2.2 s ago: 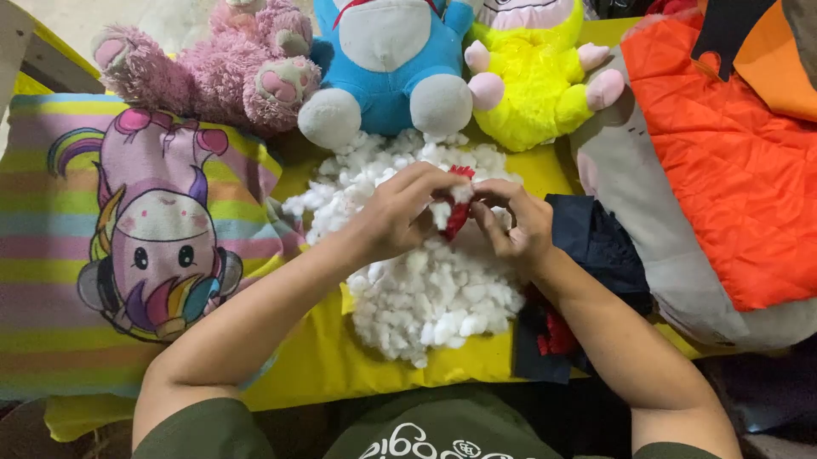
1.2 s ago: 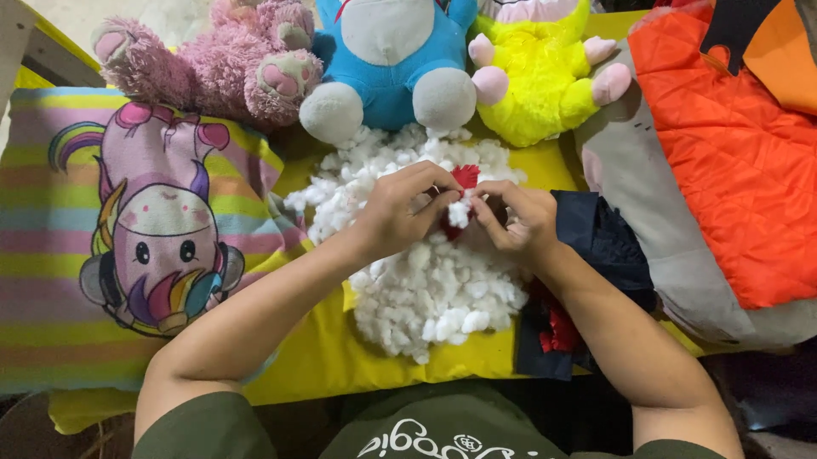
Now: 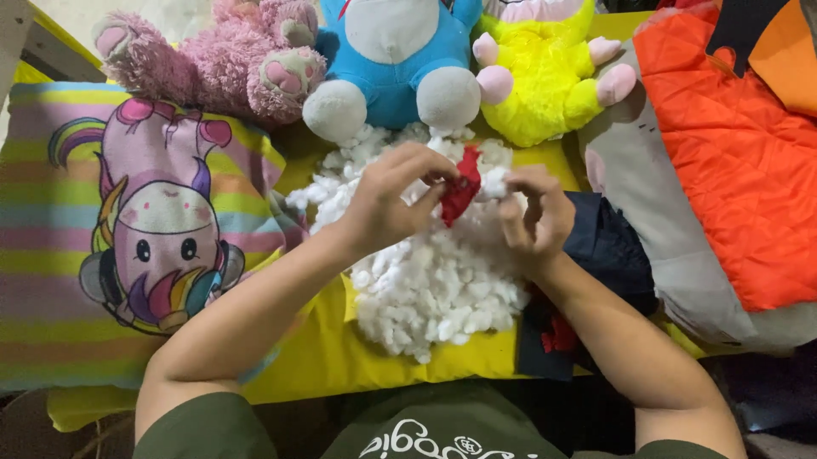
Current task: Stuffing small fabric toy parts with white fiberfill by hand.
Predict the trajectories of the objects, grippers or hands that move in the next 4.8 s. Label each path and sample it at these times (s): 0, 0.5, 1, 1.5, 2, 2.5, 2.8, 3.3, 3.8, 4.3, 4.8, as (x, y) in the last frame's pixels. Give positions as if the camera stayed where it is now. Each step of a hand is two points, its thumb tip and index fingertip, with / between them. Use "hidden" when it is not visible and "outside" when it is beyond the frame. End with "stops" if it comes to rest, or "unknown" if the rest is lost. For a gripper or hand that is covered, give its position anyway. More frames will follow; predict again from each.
small red fabric toy part: (461, 186) (446, 188) (448, 195) (446, 199) (440, 197) (456, 190) (452, 197) (441, 186) (438, 192) (432, 189) (443, 204)
tuft of white fiberfill: (495, 184) (491, 185) (470, 193) (459, 196) hidden hidden hidden hidden hidden hidden hidden
left hand: (444, 178)/(457, 173) (441, 176)/(455, 176) (449, 184)/(458, 187) (446, 180)/(455, 184) (462, 209)/(464, 176) (451, 182)/(465, 172) (449, 181)/(463, 172) (457, 199)/(456, 173) (459, 201)/(461, 183) (455, 200)/(461, 184) (464, 218)/(467, 202)
right hand: (506, 187)/(508, 178) (494, 197)/(502, 179) (472, 196)/(478, 186) (464, 211)/(463, 201) (455, 204)/(463, 192) (471, 193)/(466, 185) (466, 203)/(461, 205) (472, 189)/(469, 176) (466, 190)/(478, 177) (462, 194)/(462, 187) (457, 206)/(465, 193)

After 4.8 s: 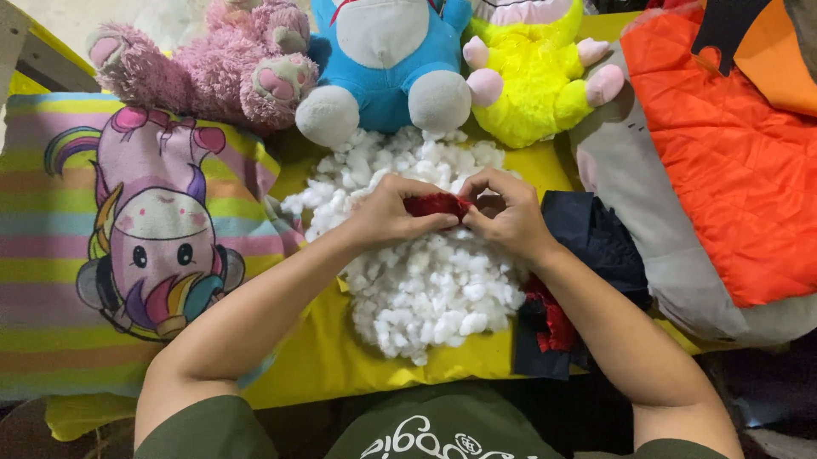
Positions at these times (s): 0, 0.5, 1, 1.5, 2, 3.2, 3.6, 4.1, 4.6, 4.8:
small red fabric toy part: (437, 205) (435, 194) (434, 188) (432, 197) (437, 192) (442, 186) (443, 187) (443, 184) stops
left hand: (457, 219)/(460, 203) (456, 208)/(456, 191) (446, 190)/(445, 183) (448, 197)/(455, 183) (452, 195)/(439, 155) (442, 183)/(443, 184) (448, 191)/(448, 182) (441, 185)/(444, 183) (439, 176)/(449, 172) (439, 176)/(450, 167)
right hand: (450, 207)/(458, 195) (458, 196)/(460, 193) (474, 184)/(480, 180) (456, 203)/(460, 191) (472, 187)/(477, 177) (460, 198)/(455, 188) (449, 203)/(450, 190) (458, 203)/(453, 192) (446, 197)/(441, 188) (464, 191)/(466, 171)

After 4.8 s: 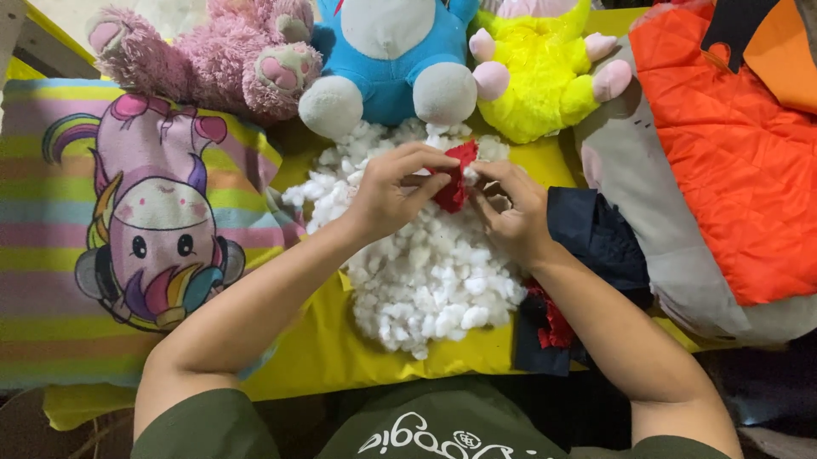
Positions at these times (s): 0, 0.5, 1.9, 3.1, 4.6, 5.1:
left hand: (444, 170)/(456, 160) (451, 180)/(456, 176) (442, 177)/(452, 174) (456, 195)/(450, 172) (454, 192)/(453, 164) (451, 196)/(453, 178)
right hand: (469, 186)/(472, 166) (469, 186)/(484, 171) (452, 194)/(456, 183) (466, 194)/(467, 191) (498, 187)/(496, 176) (493, 188)/(491, 182)

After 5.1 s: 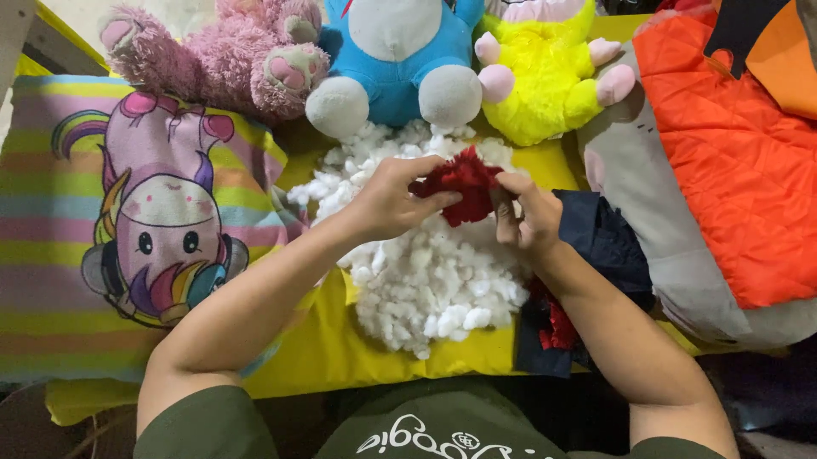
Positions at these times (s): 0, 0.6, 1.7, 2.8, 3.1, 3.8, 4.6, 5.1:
small red fabric toy part: (463, 187) (456, 192) (450, 205) (452, 194) (446, 190) (416, 159) (435, 195) (445, 202)
tuft of white fiberfill: hidden hidden hidden hidden hidden hidden (543, 184) (484, 179)
left hand: (456, 196)/(459, 179) (462, 188)/(461, 186) (456, 177)/(465, 186) (460, 180)/(458, 177) (444, 170)/(445, 168) (413, 135)/(409, 146) (431, 163)/(461, 168) (448, 183)/(460, 181)
right hand: (498, 189)/(495, 183) (467, 211)/(478, 186) (448, 224)/(449, 213) (464, 204)/(468, 192) (491, 185)/(489, 182) (473, 158)/(485, 152) (543, 197)/(555, 203) (491, 183)/(491, 161)

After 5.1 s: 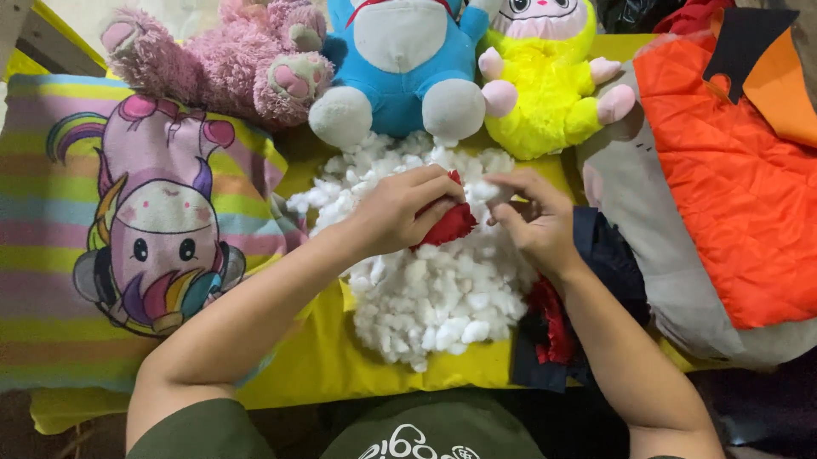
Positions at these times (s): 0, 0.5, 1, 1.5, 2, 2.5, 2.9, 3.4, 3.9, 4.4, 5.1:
small red fabric toy part: (447, 217) (457, 225) (458, 221) (458, 225) (459, 226) (459, 226) (459, 228) (456, 226) (460, 230) (453, 222) (458, 213)
tuft of white fiberfill: (485, 194) (480, 208) (484, 214) (481, 214) (480, 214) (483, 211) (481, 214) (479, 209) (479, 218) (484, 214) (488, 197)
left hand: (450, 198)/(462, 196) (458, 206)/(467, 205) (459, 208)/(463, 205) (462, 214)/(473, 217) (464, 214)/(474, 216) (458, 214)/(465, 216) (460, 216)/(467, 215) (461, 214)/(468, 210) (466, 218)/(472, 214) (466, 214)/(460, 194) (474, 203)/(465, 182)
right hand: (492, 198)/(493, 176) (479, 213)/(469, 193) (477, 224)/(478, 206) (468, 216)/(476, 209) (473, 216)/(471, 211) (475, 212)/(470, 218) (474, 215)/(471, 220) (477, 204)/(468, 208) (473, 218)/(465, 209) (475, 218)/(477, 211) (484, 201)/(486, 193)

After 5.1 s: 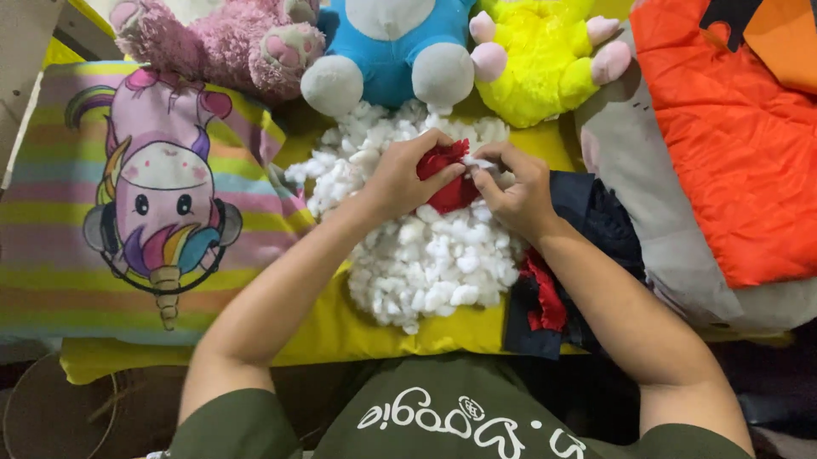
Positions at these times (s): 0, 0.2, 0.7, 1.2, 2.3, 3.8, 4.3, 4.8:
left hand: (464, 169)/(455, 147) (456, 166)/(447, 148) (454, 168)/(447, 154) (458, 170)/(450, 155) (458, 173)/(451, 161) stops

